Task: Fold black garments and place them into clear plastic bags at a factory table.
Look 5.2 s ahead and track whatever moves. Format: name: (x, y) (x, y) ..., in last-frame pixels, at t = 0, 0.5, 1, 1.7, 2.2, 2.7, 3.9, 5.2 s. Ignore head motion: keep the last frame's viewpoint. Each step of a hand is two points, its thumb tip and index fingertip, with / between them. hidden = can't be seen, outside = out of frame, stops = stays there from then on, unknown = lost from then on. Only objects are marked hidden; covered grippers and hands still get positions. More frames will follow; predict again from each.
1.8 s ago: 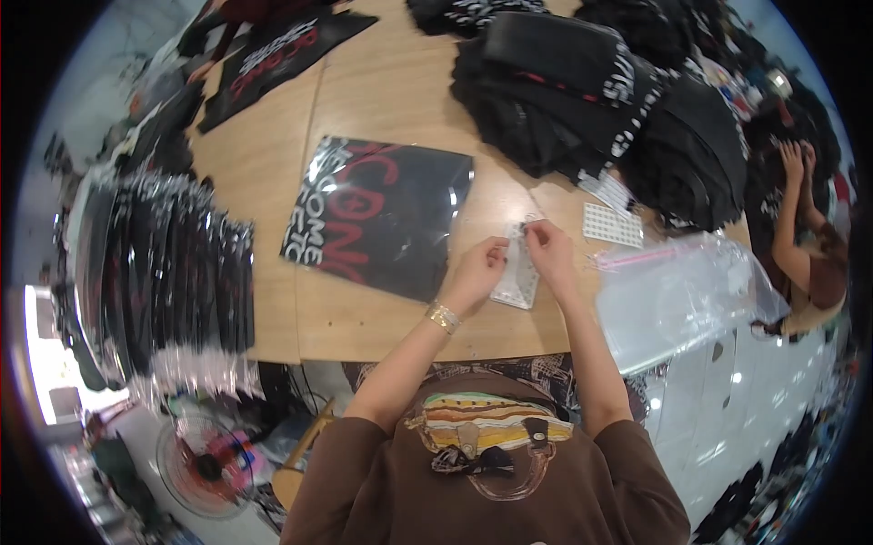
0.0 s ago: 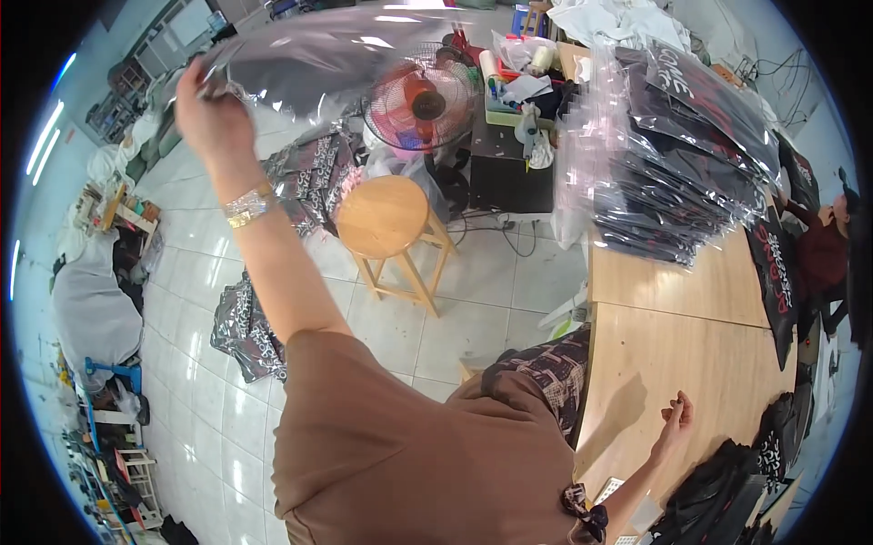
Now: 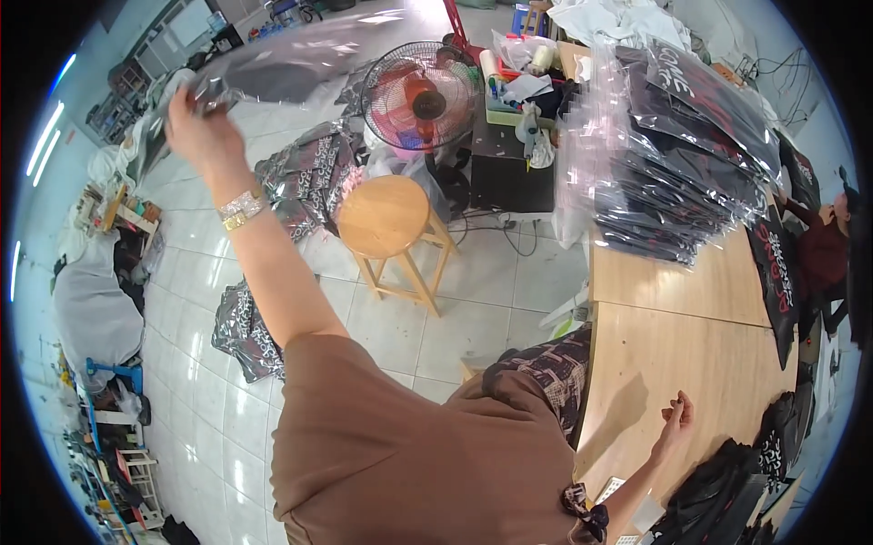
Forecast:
white sticker sheet with a binder clip: hidden (611, 481) (611, 481) (618, 486) (623, 528) stops
folded black garment with white lettering: (725, 520) (725, 520) (725, 520) (725, 520) (725, 520) (726, 519) (695, 529) (672, 409)
left hand: (196, 85)/(196, 78) (392, 142)/(364, 136) (684, 407)/(712, 387) (587, 496)/(625, 487) (670, 510)/(687, 502) (740, 442)/(733, 441) (723, 472)/(726, 456) (669, 388)/(671, 385)
right hand: (678, 403)/(679, 394) (645, 449)/(648, 443) outside unknown

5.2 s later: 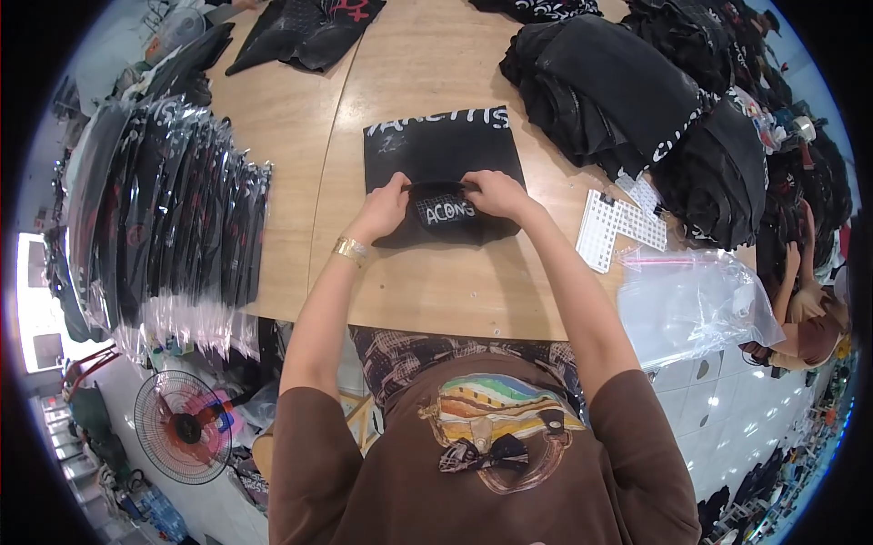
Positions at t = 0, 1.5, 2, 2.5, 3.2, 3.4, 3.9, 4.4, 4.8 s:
folded black garment with white lettering: (441, 174) (451, 195) (435, 199) stops
stack of flat clear plastic bags: (682, 305) (682, 305) (682, 305) (672, 289) (706, 286) (698, 276) (698, 303) (700, 303) (696, 317)
crinkled clear plastic pack of bags: (743, 302) (743, 302) (743, 302) (743, 302) (759, 262) (752, 253) (736, 291) (731, 292) (732, 286)
left hand: (408, 193)/(406, 187) (438, 232)/(441, 190) (439, 229)/(437, 188) unknown
right hand: (468, 195)/(464, 187) (481, 296)/(482, 259) (698, 360)/(701, 364) (706, 300)/(701, 296) (746, 302)/(743, 303) (749, 297)/(746, 301) (715, 330)/(727, 339) (694, 294)/(700, 293) (712, 347)/(721, 352)

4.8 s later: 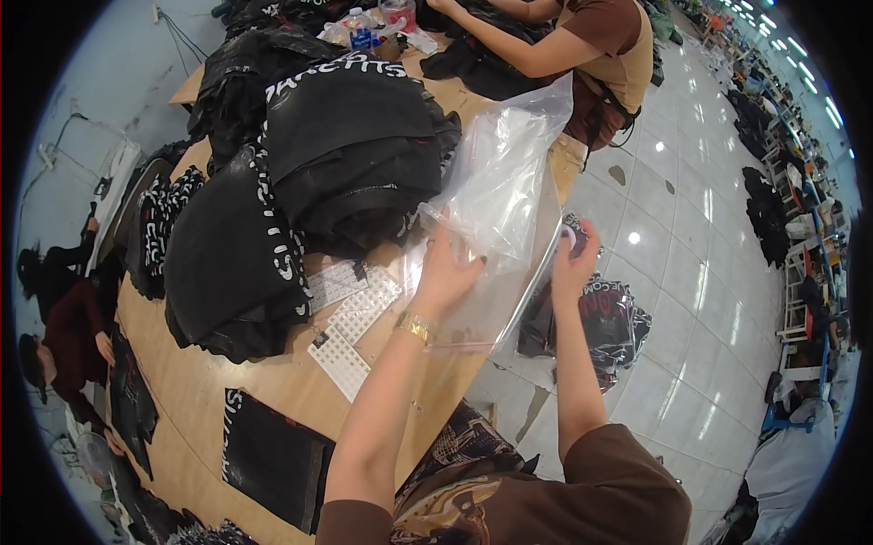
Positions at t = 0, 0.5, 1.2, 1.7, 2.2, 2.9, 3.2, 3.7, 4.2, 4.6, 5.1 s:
stack of flat clear plastic bags: (488, 286) (481, 268) (586, 224) (295, 336) (330, 371) (339, 366) (332, 377) (341, 369) (346, 366) (373, 348) (355, 374)
single clear plastic bag: hidden hidden hidden hidden hidden (279, 468) (264, 483) (259, 499) (246, 467) (204, 460) (204, 460)
crinkled clear plastic pack of bags: (507, 163) (503, 182) stops
left hand: (479, 256)/(447, 211) (450, 204)/(449, 211) (444, 263)/(457, 249) (217, 382)/(251, 336) (292, 398)/(296, 402) (250, 502)/(259, 497) (261, 511)/(270, 511) (261, 506)/(250, 515) (301, 517)/(292, 500) (277, 429)/(259, 414) (348, 438)/(332, 444)
right hand: (560, 238)/(574, 225) (535, 214)/(535, 213) (751, 174)/(747, 148) (400, 253)/(399, 236) (404, 308)/(411, 307) (374, 348)/(364, 317) (369, 431)/(339, 412) (318, 431)/(323, 409) (381, 311)/(384, 286) (415, 283)/(431, 256) (419, 306)/(435, 294)

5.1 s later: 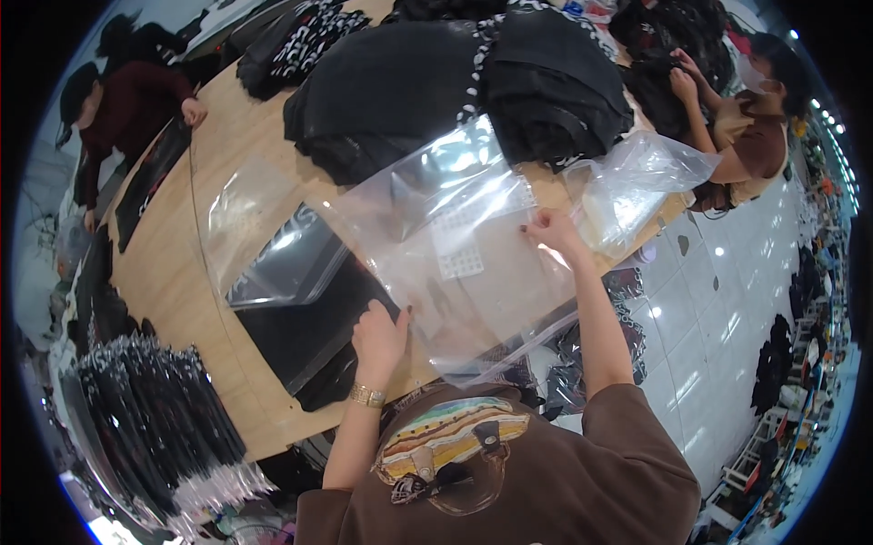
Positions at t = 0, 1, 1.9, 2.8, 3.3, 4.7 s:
stack of flat clear plastic bags: (453, 252) (490, 231) (299, 328) (397, 309) (449, 337) (589, 262)
left hand: (405, 310)/(381, 309) (393, 250)/(369, 203) (204, 348)/(132, 289) (322, 304)/(291, 284) (355, 298)/(345, 298) (610, 189)/(630, 191)
right hand: (526, 231)/(540, 230) (633, 203)/(624, 185) (542, 217)/(531, 195) (486, 284)/(484, 270) (523, 320)/(519, 310) (576, 323)/(564, 315)

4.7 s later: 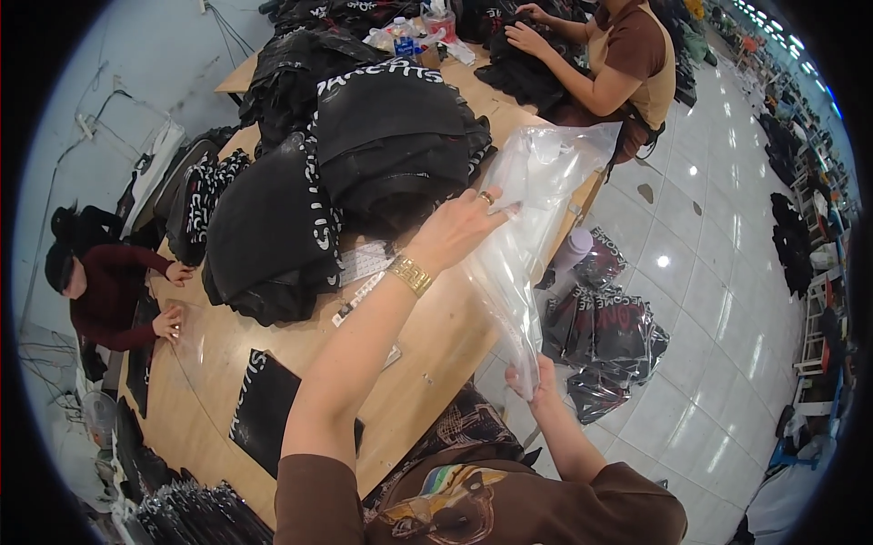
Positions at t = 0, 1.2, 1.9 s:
stack of flat clear plastic bags: (510, 293) (523, 218) (511, 224)
single clear plastic bag: (191, 341) (191, 341) (211, 375)
crinkled clear plastic pack of bags: (543, 184) (520, 182) (477, 207)
left hand: (479, 222)/(503, 210) (424, 284)/(435, 261) (242, 391)/(237, 389)
right hand: (527, 355)/(513, 352) (538, 213)/(523, 213) (527, 248)/(547, 234)

